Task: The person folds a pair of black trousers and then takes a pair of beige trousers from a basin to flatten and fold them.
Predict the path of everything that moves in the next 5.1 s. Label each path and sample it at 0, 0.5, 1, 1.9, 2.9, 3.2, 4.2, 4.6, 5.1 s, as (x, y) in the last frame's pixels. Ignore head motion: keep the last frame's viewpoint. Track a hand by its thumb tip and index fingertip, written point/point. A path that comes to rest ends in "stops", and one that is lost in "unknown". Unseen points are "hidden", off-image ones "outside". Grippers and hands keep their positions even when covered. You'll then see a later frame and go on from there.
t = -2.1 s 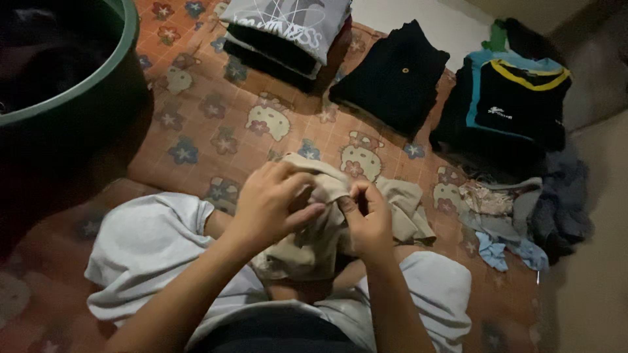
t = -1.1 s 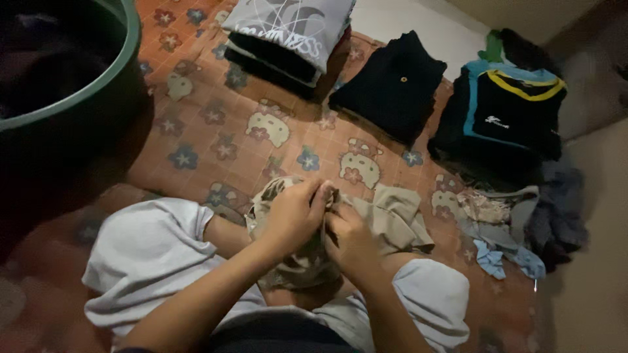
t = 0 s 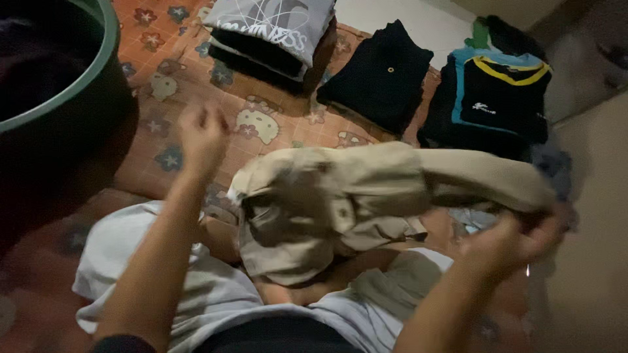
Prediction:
beige trousers: (343, 201) (332, 216) (334, 220) (338, 216) (330, 219) (336, 225) (300, 193) stops
left hand: (223, 118)/(229, 125) (306, 185)/(310, 189) (308, 226)/(303, 209) (323, 217)/(323, 211) (276, 203)/(275, 184) (292, 253)/(292, 237) (302, 197)/(288, 156) (303, 212)/(314, 204) (277, 215)/(283, 201)
right hand: (505, 202)/(527, 190) (336, 228)/(331, 219) (358, 213)/(357, 191) (328, 241)/(326, 234) (306, 237)/(301, 219) (337, 225)/(334, 202) (391, 209)/(398, 190) (353, 216)/(357, 197) (346, 212)/(336, 204)

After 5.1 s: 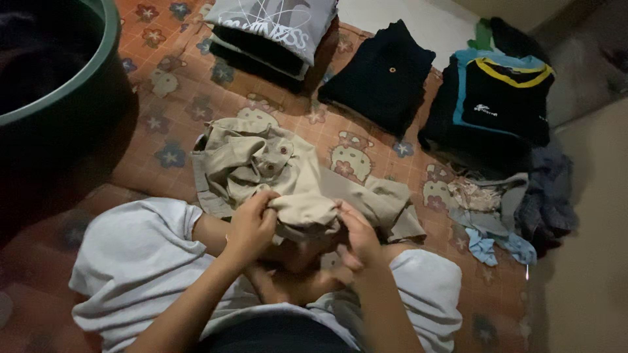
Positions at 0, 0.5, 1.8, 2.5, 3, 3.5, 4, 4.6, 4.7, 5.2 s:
beige trousers: (296, 184) (292, 184) (292, 182) (291, 188) (292, 189) (289, 189) (332, 199) (314, 156) (335, 141) (313, 148)
left hand: (272, 209)/(278, 195) (266, 193)/(274, 204) (286, 261)/(278, 191) (314, 236)/(303, 202) (299, 223)/(306, 212) (318, 258)/(320, 207) (254, 194)/(215, 164) (167, 128)/(192, 128) (162, 138)/(190, 130) (222, 157)/(230, 140)
right hand: (342, 207)/(332, 198) (319, 218)/(317, 198) (317, 222)/(316, 224) (338, 211)/(341, 194) (339, 223)/(324, 200) (330, 229)/(341, 197) (450, 222)/(477, 191) (465, 172)/(462, 156) (510, 141)/(515, 135) (314, 180)/(313, 162)

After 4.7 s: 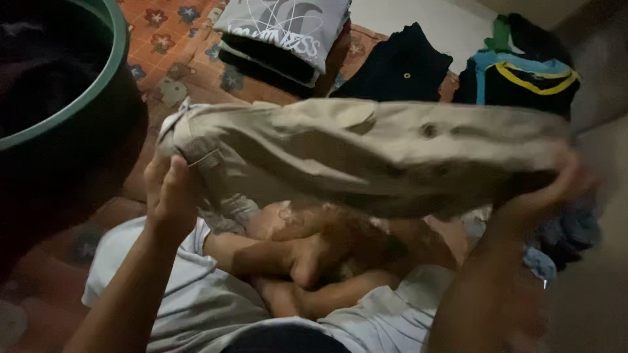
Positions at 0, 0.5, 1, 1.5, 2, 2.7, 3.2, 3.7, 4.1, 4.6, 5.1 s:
beige trousers: (353, 157) (327, 158) (323, 161) (349, 206) (337, 215) (324, 215) (328, 216) (325, 215) (324, 208) stops
left hand: (177, 157)/(204, 146) (234, 167)/(243, 149) (225, 157)/(224, 127) (258, 179)/(262, 160) (217, 186)/(205, 180) (229, 216)/(231, 206) (254, 235)/(260, 220) (279, 219)/(277, 256) (319, 239)/(303, 219) (308, 222)/(300, 214) (323, 227)/(322, 239)
right hand: (539, 157)/(545, 150) (327, 189)/(326, 170) (311, 218)/(300, 213) (456, 248)/(465, 222) (426, 255)/(431, 218) (385, 294)/(370, 267) (361, 276)/(354, 272) (314, 249)/(322, 252) (314, 257)/(315, 248) (322, 244)/(323, 240) (330, 251)/(334, 239)

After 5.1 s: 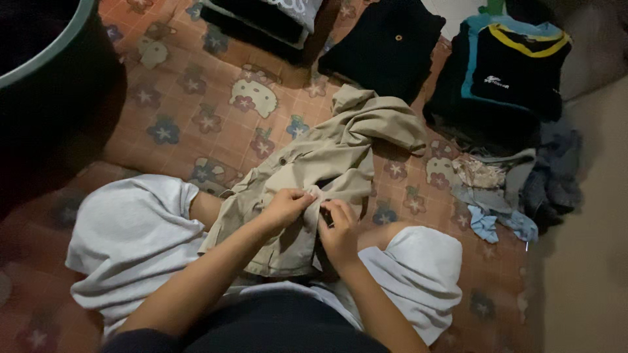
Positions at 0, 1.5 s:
left hand: (314, 195)/(313, 207) (303, 217)/(299, 221)
right hand: (321, 217)/(324, 205) (305, 218)/(310, 202)

